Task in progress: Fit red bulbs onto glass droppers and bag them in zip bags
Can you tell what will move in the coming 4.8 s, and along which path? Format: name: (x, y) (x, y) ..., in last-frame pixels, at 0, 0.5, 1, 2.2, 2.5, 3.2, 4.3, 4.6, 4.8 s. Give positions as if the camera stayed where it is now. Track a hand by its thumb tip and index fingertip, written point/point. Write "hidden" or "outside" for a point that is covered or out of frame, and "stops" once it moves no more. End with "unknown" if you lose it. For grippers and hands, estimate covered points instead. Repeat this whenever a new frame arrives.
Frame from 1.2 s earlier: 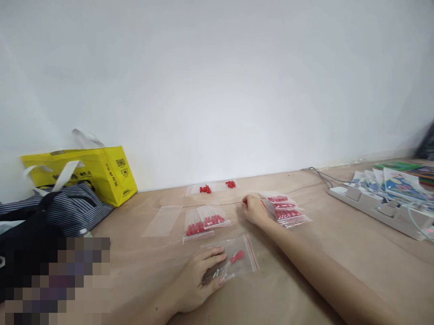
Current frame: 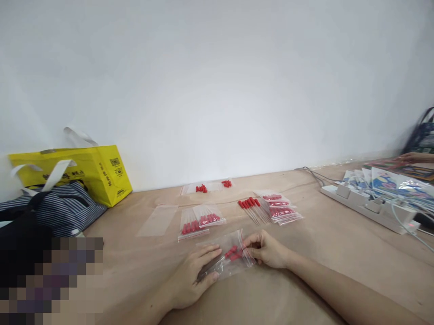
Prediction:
glass dropper with red bulb: hidden hidden hidden (257, 225) (237, 235) (222, 252) stops
glass dropper with red bulb: hidden hidden hidden hidden hidden hidden (257, 223) (254, 223) (241, 232)
left hand: (215, 275)/(222, 252) (215, 276)/(222, 252) (215, 278)/(222, 254) (213, 275)/(218, 245) stops
right hand: (240, 255)/(242, 257) (245, 213)/(244, 213) (241, 199)/(241, 199) (267, 208)/(270, 213) (247, 222)/(251, 225) (242, 228)/(242, 234) (256, 217)/(263, 207) (256, 215)/(262, 215) (249, 222)/(253, 223)

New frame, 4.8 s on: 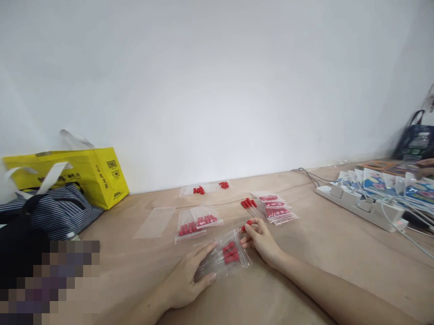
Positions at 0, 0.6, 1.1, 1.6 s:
glass dropper with red bulb: (237, 233) (221, 248) (217, 249) (217, 249)
right hand: (245, 223)/(249, 224) (232, 240)/(231, 239) (249, 209)/(247, 211) (247, 214)/(244, 213)

